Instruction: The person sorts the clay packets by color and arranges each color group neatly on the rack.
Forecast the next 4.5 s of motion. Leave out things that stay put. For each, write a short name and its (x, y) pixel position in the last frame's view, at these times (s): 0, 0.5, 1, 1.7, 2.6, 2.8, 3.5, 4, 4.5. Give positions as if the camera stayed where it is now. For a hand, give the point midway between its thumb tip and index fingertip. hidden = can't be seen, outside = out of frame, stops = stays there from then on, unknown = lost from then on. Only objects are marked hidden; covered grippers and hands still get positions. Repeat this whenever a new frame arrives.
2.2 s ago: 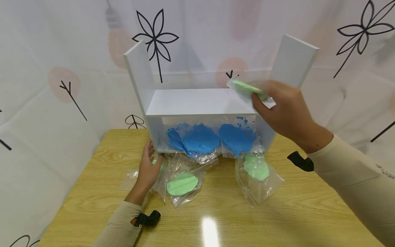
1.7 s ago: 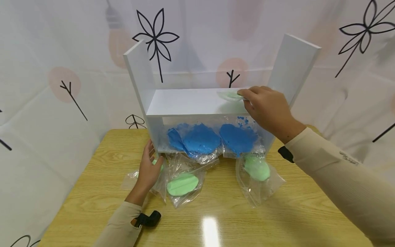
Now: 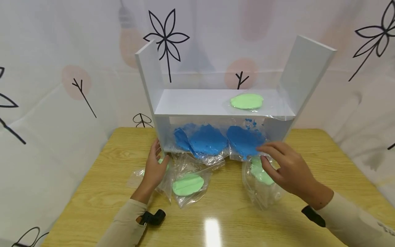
green clay packet: (260, 173) (261, 173) (261, 173) (256, 184) (246, 184) (244, 171) (222, 105) (214, 100) (213, 105)
right hand: (264, 154) (266, 180) (265, 185) (262, 199) (260, 192) (263, 182) (241, 113) (228, 102) (224, 103)

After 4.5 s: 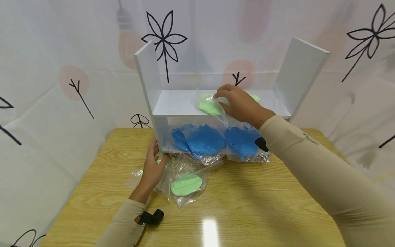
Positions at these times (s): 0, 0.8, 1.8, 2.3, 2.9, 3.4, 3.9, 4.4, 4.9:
green clay packet: (160, 165) (160, 165) (158, 170) (157, 172) (152, 168) (148, 164) (151, 150) (161, 112) (177, 78)
left hand: (166, 146) (166, 146) (156, 161) (159, 173) (153, 169) (149, 165) (152, 150) (160, 112) (176, 79)
right hand: (222, 103) (274, 121) (283, 134) (281, 135) (280, 136) unknown

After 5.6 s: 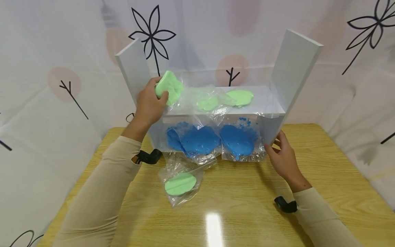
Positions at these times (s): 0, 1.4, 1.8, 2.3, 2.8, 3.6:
green clay packet: (170, 89) (167, 98) stops
green clay packet: (180, 184) (180, 184) (180, 184) (182, 183) (184, 189) (197, 197)
left hand: (170, 83) (168, 134) (182, 172) (188, 191) (190, 198) (198, 201)

